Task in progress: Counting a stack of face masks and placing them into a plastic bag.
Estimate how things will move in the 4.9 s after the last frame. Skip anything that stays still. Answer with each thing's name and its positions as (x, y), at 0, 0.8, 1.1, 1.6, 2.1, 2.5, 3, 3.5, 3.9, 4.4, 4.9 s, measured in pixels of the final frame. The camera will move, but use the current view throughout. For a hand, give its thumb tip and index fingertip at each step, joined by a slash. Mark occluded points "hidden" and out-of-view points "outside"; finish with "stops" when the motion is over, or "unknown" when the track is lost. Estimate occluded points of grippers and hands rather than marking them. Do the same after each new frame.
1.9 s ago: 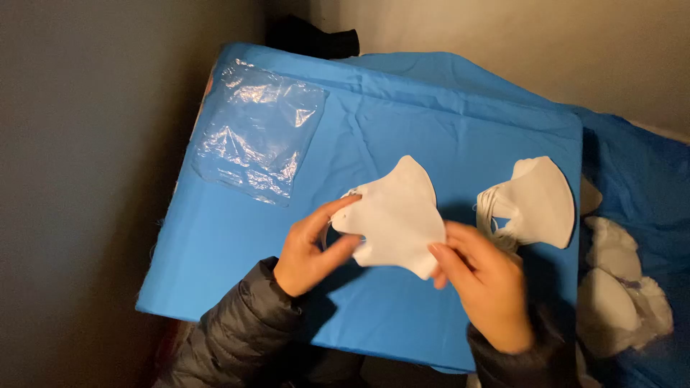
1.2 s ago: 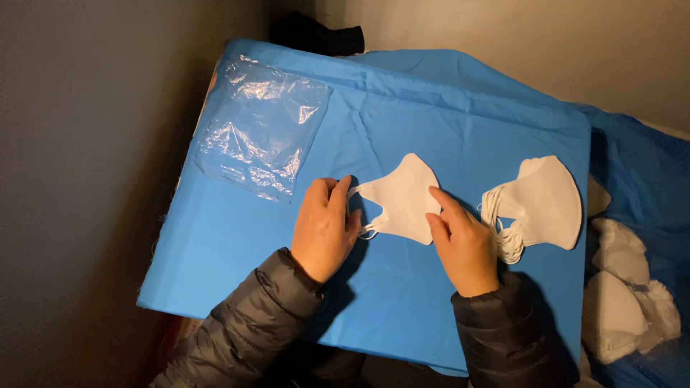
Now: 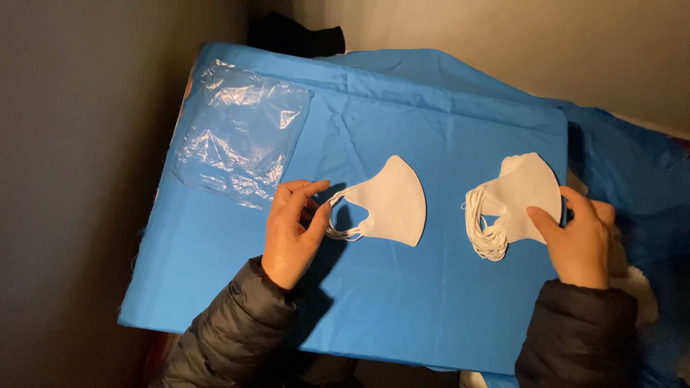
white folded face mask: (529, 197) (533, 202) (423, 233) (396, 199) (392, 203) stops
left hand: (327, 210)/(328, 186) (336, 215)/(333, 187) (365, 264)/(352, 183) (333, 212)/(334, 182) (337, 216)/(338, 194) (332, 215)/(332, 192) (302, 213)/(307, 198) (300, 211)/(304, 194) (306, 214)/(307, 197) stops
right hand: (531, 213)/(561, 192) (558, 219)/(572, 211) (465, 256)/(473, 233) (425, 213)/(433, 183) (417, 217)/(415, 195) (448, 220)/(450, 195) (536, 224)/(564, 203) (535, 223)/(559, 208) (541, 222)/(557, 208) (556, 220)/(570, 194) (555, 215)/(566, 209)

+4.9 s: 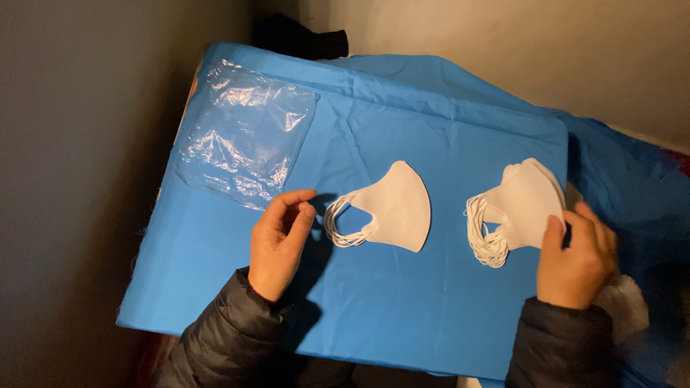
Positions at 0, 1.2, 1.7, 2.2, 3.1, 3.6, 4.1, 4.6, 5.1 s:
white folded face mask: (530, 204) (401, 209) (405, 211) (405, 211) (405, 211) (405, 211) (405, 211) hidden hidden
white folded face mask: hidden (545, 208) (545, 208) (545, 208) (544, 211) (559, 209) (441, 248) (419, 208) (420, 206)
left hand: (312, 214)/(314, 195) (338, 226)/(338, 201) (332, 222)/(328, 198) (330, 223)/(330, 201) (331, 224)/(329, 202) (331, 225)/(329, 202) (349, 280)/(345, 190) (344, 226)/(342, 195) (347, 219)/(347, 192)
right hand: (553, 221)/(564, 215) (429, 221)/(425, 197) (502, 223)/(507, 204) (532, 235)/(568, 214) (532, 235)/(561, 216) (544, 235)/(578, 200) (453, 290)/(444, 266) (431, 245)/(433, 217) (427, 237)/(430, 213)

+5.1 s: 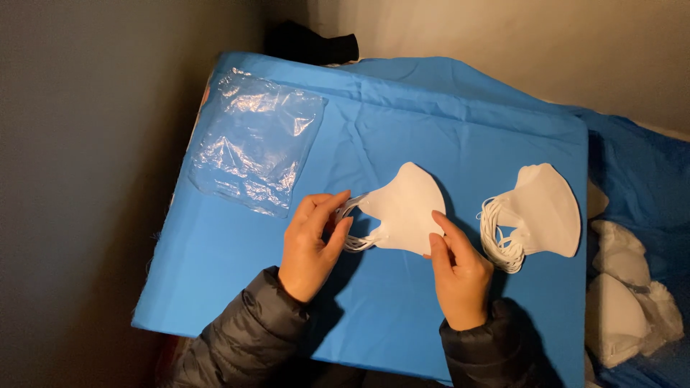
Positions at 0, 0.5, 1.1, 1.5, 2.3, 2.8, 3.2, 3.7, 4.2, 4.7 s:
white folded face mask: (546, 211) (546, 211) (546, 211) (542, 210) (433, 233) (420, 210) (408, 214) stops
left hand: (349, 223)/(349, 195) (347, 228)/(348, 198) (305, 210)/(308, 191) (309, 213)/(311, 194) (359, 307)/(365, 205) (344, 229)/(343, 197) (346, 229)/(348, 203) (340, 230)/(338, 204) (334, 229)/(334, 206) (334, 230)/(335, 206)
right hand: (431, 240)/(434, 216) (431, 241)/(433, 218) (543, 234)/(572, 221) (541, 234)/(560, 228) (445, 270)/(464, 226) (437, 237)/(434, 203) (420, 231)/(426, 202) (497, 230)/(513, 203) (547, 238)/(571, 226) (560, 238)/(583, 225)

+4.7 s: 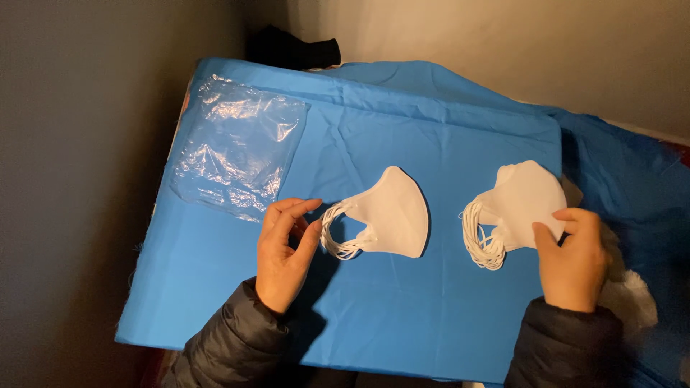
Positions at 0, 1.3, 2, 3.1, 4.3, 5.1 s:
white folded face mask: (528, 205) (396, 213) (394, 212) (394, 212) hidden hidden
white folded face mask: hidden (529, 204) (529, 204) (523, 206) (394, 213) (394, 213)
left hand: (319, 229)/(320, 205) (337, 229)/(334, 196) (317, 224)/(317, 203) (321, 231)/(324, 210) (337, 232)/(333, 200) (324, 229)/(325, 208)
right hand: (539, 230)/(561, 217) (425, 238)/(424, 216) (489, 226)/(499, 204) (542, 236)/(554, 203) (420, 236)/(424, 210) (535, 225)/(556, 209)

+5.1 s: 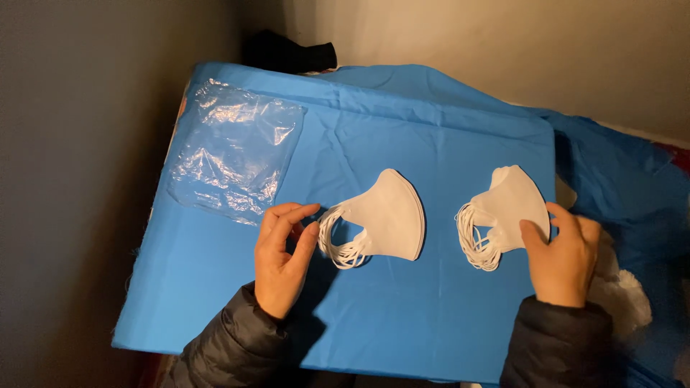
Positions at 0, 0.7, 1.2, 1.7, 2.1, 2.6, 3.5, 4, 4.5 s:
white folded face mask: (515, 207) (517, 204) (428, 228) (394, 214) stops
left hand: (318, 231)/(318, 210) (319, 233)/(319, 212) (347, 269)/(345, 211) (331, 235)/(330, 204) (333, 235)/(335, 205) (331, 233)/(331, 203) stops
right hand: (525, 225)/(545, 208) (530, 230)/(545, 218) (449, 273)/(447, 240) (416, 237)/(415, 211) (410, 236)/(412, 213) (409, 237)/(412, 212) (522, 224)/(532, 220) (524, 224)/(546, 207) (547, 217)/(554, 212)

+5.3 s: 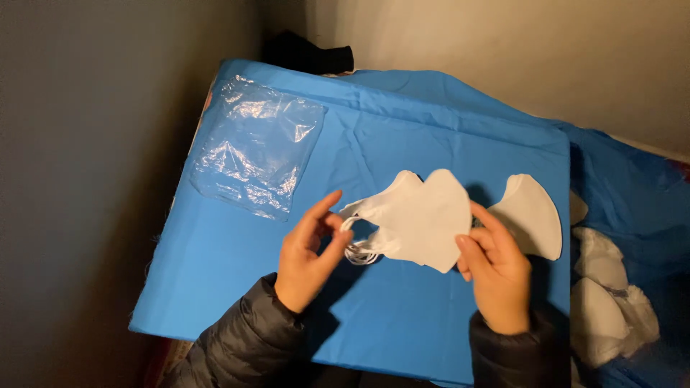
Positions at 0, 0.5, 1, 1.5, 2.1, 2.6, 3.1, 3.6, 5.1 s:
white folded face mask: (429, 221) (403, 218) (401, 219) (402, 219) (402, 219) (402, 219) (402, 219) hidden hidden
white folded face mask: (530, 216) (530, 216) (530, 216) (530, 216) (530, 216) (525, 217) (397, 247) (412, 215) (403, 217)
left hand: (349, 238)/(340, 196) (342, 227)/(344, 200) (346, 236)/(344, 203) (337, 231)/(332, 202) (336, 232)/(334, 205) (337, 234)/(335, 205) (374, 287)/(377, 259) (345, 231)/(347, 207) (340, 230)/(337, 203)
right hand: (459, 244)/(468, 205) (434, 226)/(427, 207) (429, 228)/(419, 212) (530, 234)/(549, 214) (528, 237)/(548, 227) (531, 241)/(544, 239) (418, 279)/(430, 264) (436, 234)/(440, 219) (528, 233)/(550, 225)

